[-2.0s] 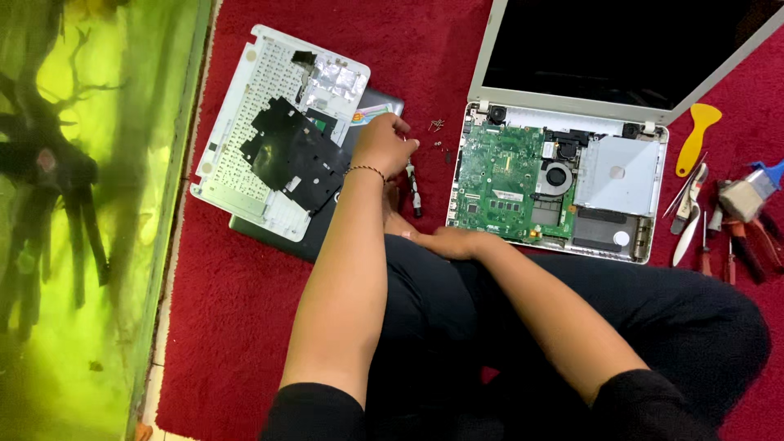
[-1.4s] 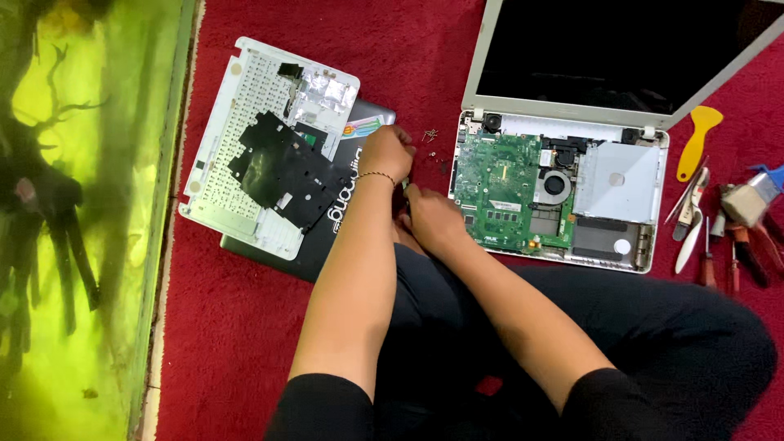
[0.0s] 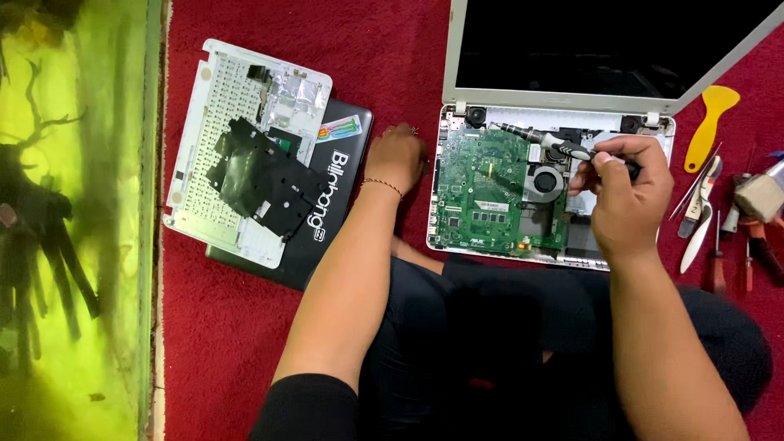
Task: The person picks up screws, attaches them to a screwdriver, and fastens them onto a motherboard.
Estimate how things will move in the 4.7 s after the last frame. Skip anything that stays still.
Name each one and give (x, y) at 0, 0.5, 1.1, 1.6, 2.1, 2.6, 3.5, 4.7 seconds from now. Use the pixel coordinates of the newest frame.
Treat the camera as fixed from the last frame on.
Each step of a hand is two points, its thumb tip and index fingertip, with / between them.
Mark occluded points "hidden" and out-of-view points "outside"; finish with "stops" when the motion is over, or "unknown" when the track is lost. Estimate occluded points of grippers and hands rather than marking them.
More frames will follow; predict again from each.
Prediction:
black and silver precision screwdriver: (564, 146) (566, 145) (571, 155) (574, 154) (572, 160) (518, 120) (478, 118) (460, 116)
left hand: (419, 160)/(418, 158) (418, 155)/(418, 154) (482, 142)/(482, 133) (486, 145)/(486, 135) (485, 151)/(489, 142) (435, 161)/(449, 117) (446, 142)/(447, 79) (408, 161)/(419, 151)
right hand: (604, 154)/(603, 151) (607, 152)/(605, 150) (591, 151)/(614, 153) (592, 153)/(617, 153) (585, 162)/(609, 158) (511, 120)/(522, 113) (482, 129)/(481, 108) (463, 107)/(497, 95)

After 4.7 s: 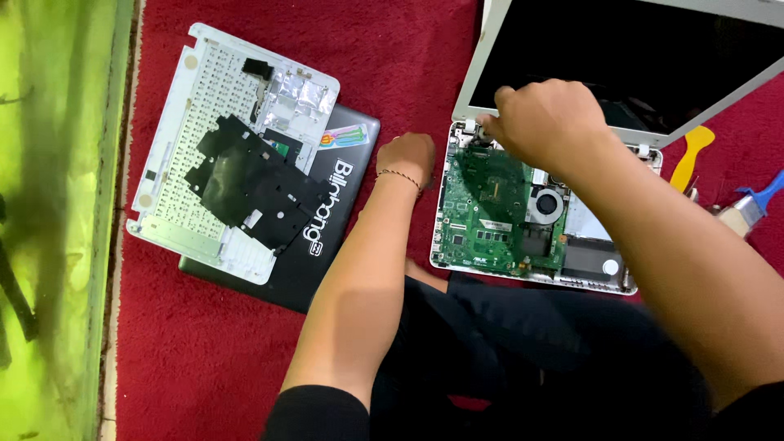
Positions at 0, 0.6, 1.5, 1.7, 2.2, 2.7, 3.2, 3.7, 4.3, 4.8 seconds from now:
black and silver precision screwdriver: (483, 130) (486, 129) (486, 139) (484, 136) (488, 130) (485, 134) (547, 139) (631, 166) (628, 167) (625, 169)
left hand: (412, 170)/(421, 160) (418, 167)/(429, 156) (467, 106)/(467, 110) (464, 108)/(465, 112) (464, 109)/(467, 110) (468, 109)/(471, 114) (471, 109)/(473, 103) (543, 147)/(547, 142) (540, 146)/(545, 140) (540, 153)/(543, 148)
right hand: (487, 121)/(518, 111) (489, 116)/(513, 106) (486, 123)/(520, 120) (485, 127)/(518, 118) (487, 131)/(508, 110) (483, 136)/(502, 118) (540, 154)/(552, 139) (641, 165)/(669, 167) (635, 168)/(659, 168) (633, 170)/(658, 172)

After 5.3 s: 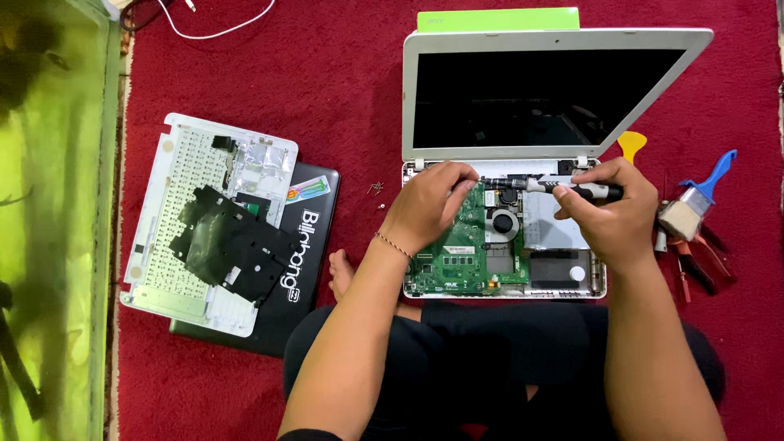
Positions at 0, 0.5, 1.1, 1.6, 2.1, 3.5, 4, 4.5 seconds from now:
black and silver precision screwdriver: (551, 186) (553, 181) (466, 170) (462, 170) (437, 173) hidden hidden hidden
left hand: (471, 186)/(474, 180) (430, 157)/(436, 147) (396, 201)/(408, 198) (395, 201)/(405, 201) (399, 198)/(410, 188) (432, 173)/(433, 128) (437, 178)/(431, 129) (427, 173)/(427, 129)
right hand: (557, 187)/(578, 184) (562, 180)/(582, 177) (461, 175)/(468, 165) (456, 175)/(464, 164) (435, 183)/(443, 167) (424, 169)/(430, 130) (434, 159)/(445, 140) (427, 164)/(434, 131)

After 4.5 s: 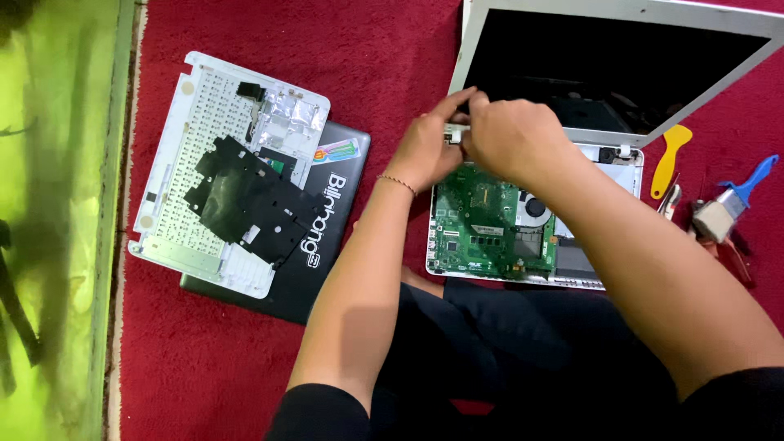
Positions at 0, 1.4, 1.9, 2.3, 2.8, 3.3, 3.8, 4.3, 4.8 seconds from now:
black and silver precision screwdriver: hidden (479, 145) (604, 158) (611, 168) (608, 160) (612, 164) (568, 163) (541, 156) (539, 154)
tiny metal screw: hidden hidden (507, 146) (525, 145) (528, 136) (532, 146) hidden hidden hidden
left hand: (465, 143)/(471, 95) (396, 167)/(397, 169) (503, 151)/(499, 148) (518, 142)/(519, 135) (522, 138)/(522, 131) (527, 144)/(526, 139) (480, 167)/(478, 155) (466, 194)/(461, 160) (459, 169)/(459, 170)
right hand: (470, 132)/(480, 98) (478, 158)/(490, 141) (615, 168)/(640, 155) (622, 168)/(653, 164) (629, 159)/(653, 159) (628, 162)/(657, 159) (577, 161)/(599, 155) (544, 158)/(554, 152) (542, 158)/(552, 152)

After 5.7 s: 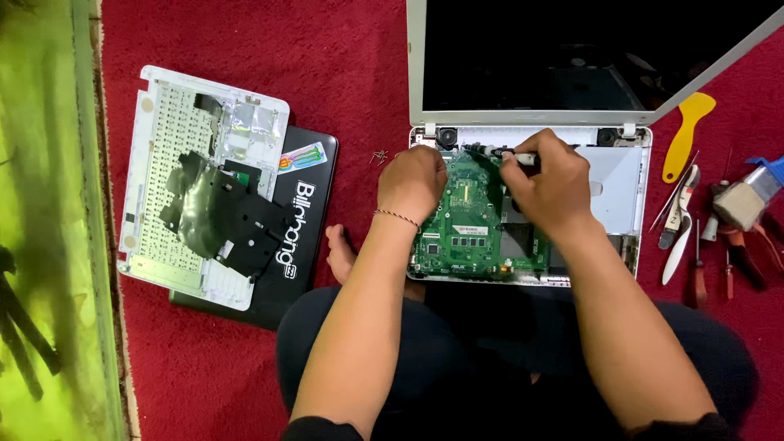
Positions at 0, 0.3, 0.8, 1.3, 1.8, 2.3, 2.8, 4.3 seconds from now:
black and silver precision screwdriver: (508, 157) (506, 159) (464, 143) (515, 157) (566, 172) (586, 174) (645, 153) (622, 141)
left hand: (440, 175)/(442, 182) (440, 173)/(441, 178) (438, 166)/(437, 168) (431, 156)/(432, 168) (435, 142)/(438, 142) (436, 136)/(438, 136) (440, 116)/(441, 116) (426, 126)/(429, 127)
right hand: (510, 160)/(518, 155) (508, 161)/(517, 157) (470, 141)/(475, 137) (458, 151)/(482, 133) (574, 175)/(594, 160) (603, 141)/(613, 151) (680, 132)/(716, 94) (673, 113)/(669, 83)

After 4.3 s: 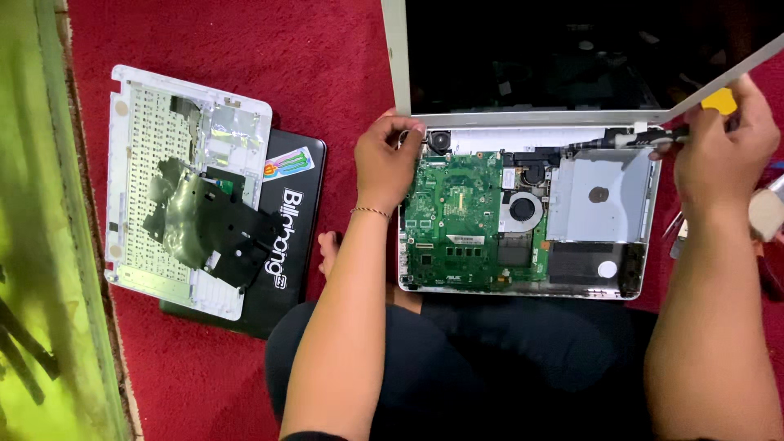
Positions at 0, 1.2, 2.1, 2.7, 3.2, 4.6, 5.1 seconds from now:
black and silver precision screwdriver: (637, 141) hidden (561, 224) (645, 173) (616, 160) (608, 170) (610, 172)
tiny metal screw: hidden hidden hidden hidden (493, 153) (500, 168) (501, 170)
left hand: (420, 127)/(423, 127) (429, 154)/(442, 148) (428, 144)/(434, 150) (440, 164)/(442, 154) (487, 159)/(492, 145) (496, 180)/(499, 164) (496, 181)/(500, 167)
right hand: (696, 111)/(694, 77) (454, 162)/(465, 154) (546, 200)/(540, 167) (719, 137)/(698, 143) (662, 152)/(701, 167) (657, 157)/(704, 171) (659, 157)/(701, 166)

